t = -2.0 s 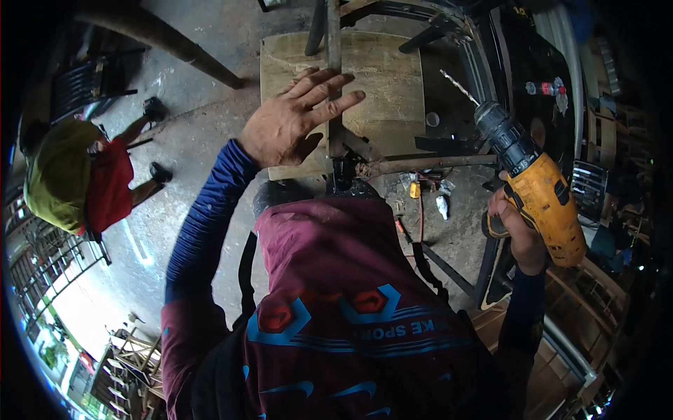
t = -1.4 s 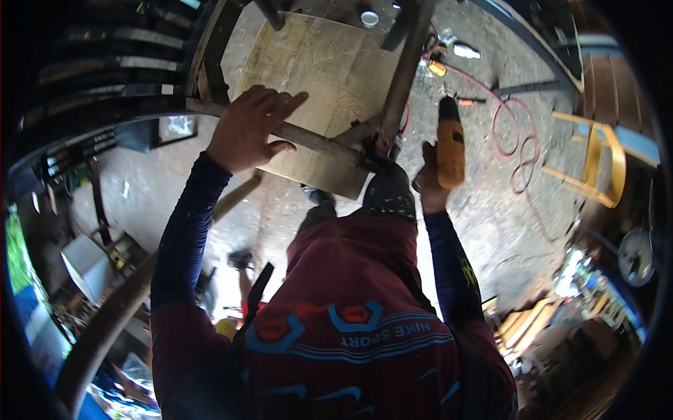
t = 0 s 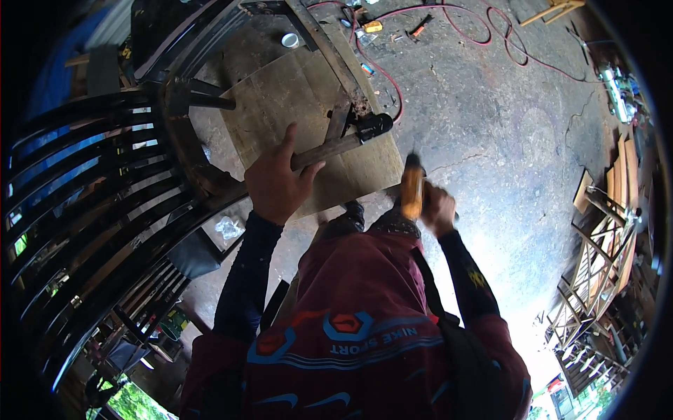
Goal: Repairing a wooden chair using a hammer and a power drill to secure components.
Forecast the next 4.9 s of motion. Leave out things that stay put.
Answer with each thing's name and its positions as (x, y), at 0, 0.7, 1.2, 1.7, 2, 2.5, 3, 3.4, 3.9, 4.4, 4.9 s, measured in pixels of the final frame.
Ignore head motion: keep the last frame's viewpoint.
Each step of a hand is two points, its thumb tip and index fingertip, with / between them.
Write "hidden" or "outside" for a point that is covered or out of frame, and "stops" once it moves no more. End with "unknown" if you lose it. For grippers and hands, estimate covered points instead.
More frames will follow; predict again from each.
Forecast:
yellow and black cordless drill: (412, 189) hidden hidden (347, 187) stops
black wooden chair frame: (247, 110) (247, 110) (255, 149) (301, 143) (309, 128) (298, 115) (287, 110) (289, 107) (294, 88) (297, 110) (296, 106)
left hand: (320, 163)/(295, 122) (349, 171)/(315, 125) (348, 171)/(319, 132) (373, 200)/(344, 194) (381, 167)/(381, 149) (376, 153)/(379, 137) (405, 132)/(385, 167) (406, 130)/(380, 150) (401, 125)/(377, 142) (394, 138)/(387, 144) (394, 130)/(386, 143)
right hand: (414, 199)/(421, 183) (377, 164)/(384, 141) (390, 155)/(380, 143) (387, 152)/(382, 145) (412, 143)/(412, 135) (340, 186)/(336, 182) (307, 213)/(311, 202) (316, 191)/(318, 192) (306, 188)/(309, 184) (322, 188)/(327, 157) (303, 205)/(316, 194)

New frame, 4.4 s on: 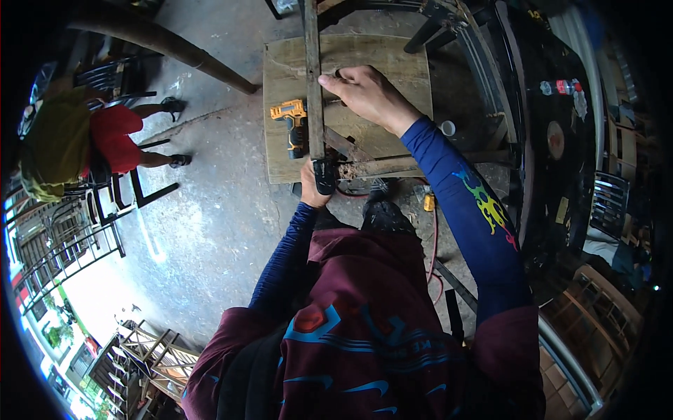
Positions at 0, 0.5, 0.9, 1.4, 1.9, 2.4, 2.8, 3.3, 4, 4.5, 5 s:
black wooden chair frame: (394, 89) (395, 91) (396, 92) (396, 97) (389, 92) (400, 93) (396, 89) (436, 79) (418, 65) (433, 129) (433, 129)
left hand: (336, 167)/(333, 157) (344, 169)/(332, 157) (342, 168)/(333, 151) (340, 174)/(334, 159) (330, 169)/(328, 156) (343, 180)/(300, 137) (338, 172)/(311, 133) (348, 158)/(333, 137) (295, 156)/(296, 150) (278, 238)/(271, 230) (280, 275)/(275, 268)
right hand: (315, 78)/(343, 94) (301, 57)/(307, 73) (300, 58)/(310, 69) (301, 62)/(310, 75) (300, 58)/(305, 73) (298, 53)/(313, 74) (441, 142)/(425, 138) (472, 273)/(469, 276) (521, 248)/(521, 253) (406, 239)/(405, 239) (407, 213)/(409, 213)

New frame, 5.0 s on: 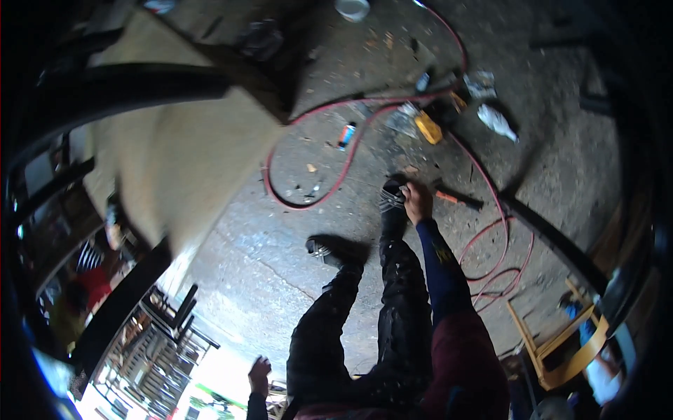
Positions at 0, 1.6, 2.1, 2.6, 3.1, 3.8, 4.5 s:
black wooden chair frame: (68, 210) (57, 172) (59, 169) (73, 203) (74, 206) (62, 189) (60, 194)
left hand: (266, 364)/(263, 355) (75, 381)/(66, 340) (74, 374)/(64, 341) (77, 385)/(78, 350) (76, 385)/(80, 346) (77, 381)/(75, 348) (73, 377)/(69, 348)
right hand: (405, 189)/(408, 186) (52, 333)/(54, 334) (58, 336)/(56, 335) (54, 344)/(57, 342) (54, 340)/(60, 327) unknown

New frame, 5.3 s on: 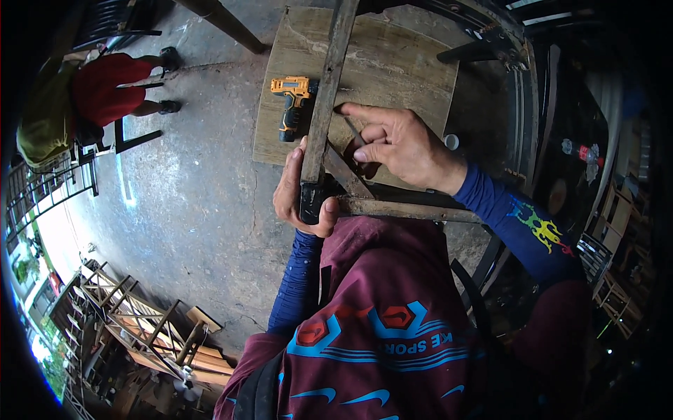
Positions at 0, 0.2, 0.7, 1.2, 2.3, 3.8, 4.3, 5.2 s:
metal hex key: (355, 132) (370, 125) (354, 129) (347, 127) (355, 156) (386, 168) (354, 143) (352, 133)
right hand: (359, 149)/(345, 127) (366, 141)/(362, 128) (353, 145)/(367, 150) (350, 148)/(360, 149) (371, 149)/(370, 139) (369, 158)/(374, 167) (371, 160)/(360, 152) (357, 144)/(346, 130)

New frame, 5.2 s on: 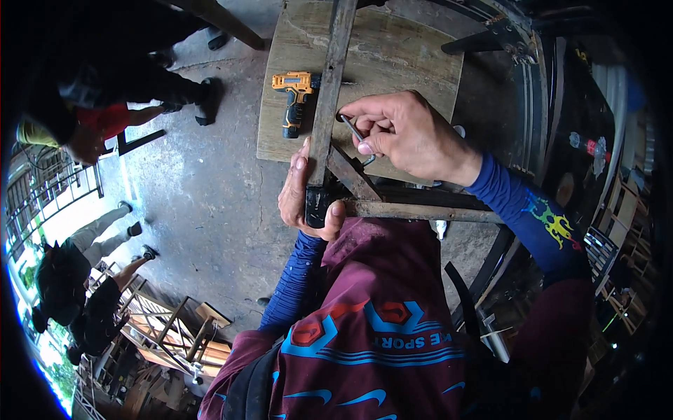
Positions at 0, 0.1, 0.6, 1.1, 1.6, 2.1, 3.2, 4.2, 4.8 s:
black wooden chair frame: (419, 110) (420, 110) (421, 115) (420, 112) (414, 110) (412, 107) (411, 98) (412, 107) (411, 101)
metal hex key: (356, 134) (360, 157) (381, 166) (381, 162) (360, 148) (379, 152) (374, 169) (359, 153) (353, 133)
left hand: (343, 201)/(297, 153) (342, 201)/(298, 153) (341, 196)/(289, 150) (330, 196)/(281, 152) (328, 193)/(279, 155) (331, 191)/(274, 156) (335, 201)/(295, 158) (337, 210)/(285, 161) (338, 193)/(299, 146)
right hand: (363, 147)/(350, 131) (373, 157)/(360, 145) (381, 161)/(382, 166) (375, 160)/(382, 172) (373, 161)/(369, 156) (373, 134)/(382, 154) (364, 149)/(369, 161) (374, 157)/(355, 145) (344, 135)/(349, 148)

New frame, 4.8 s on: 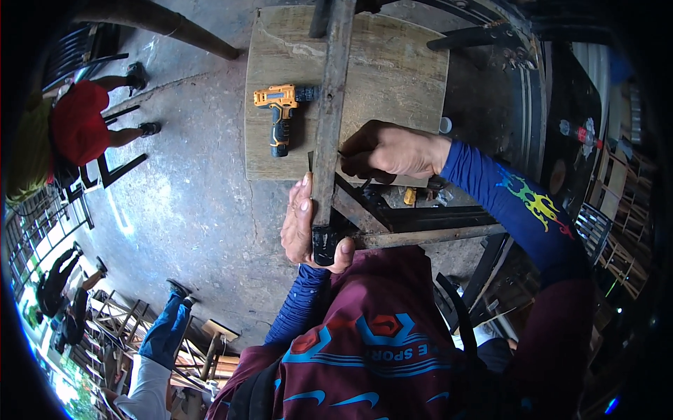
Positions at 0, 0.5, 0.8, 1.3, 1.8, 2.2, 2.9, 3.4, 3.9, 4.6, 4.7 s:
metal hex key: (355, 165) (386, 203) (364, 178) (370, 184) (360, 167) (377, 169) (364, 167) (362, 180) (367, 181) (388, 201) (388, 193)
left hand: (349, 236)/(302, 192) (349, 236)/(300, 191) (351, 236)/(299, 189) (352, 235)/(304, 189) (348, 235)/(300, 190) (350, 233)/(296, 187) (348, 239)/(285, 190) (348, 238)/(294, 193) (351, 237)/(300, 190) stops
right hand: (346, 168)/(352, 182) (399, 204)/(380, 193) (371, 172)/(354, 168) (374, 178)/(364, 167) (377, 172)/(362, 172) (374, 183)/(363, 181) (370, 174)/(353, 165) (373, 180)/(355, 174) (380, 179)/(365, 175) (382, 186)/(396, 199) (378, 184)/(397, 193)

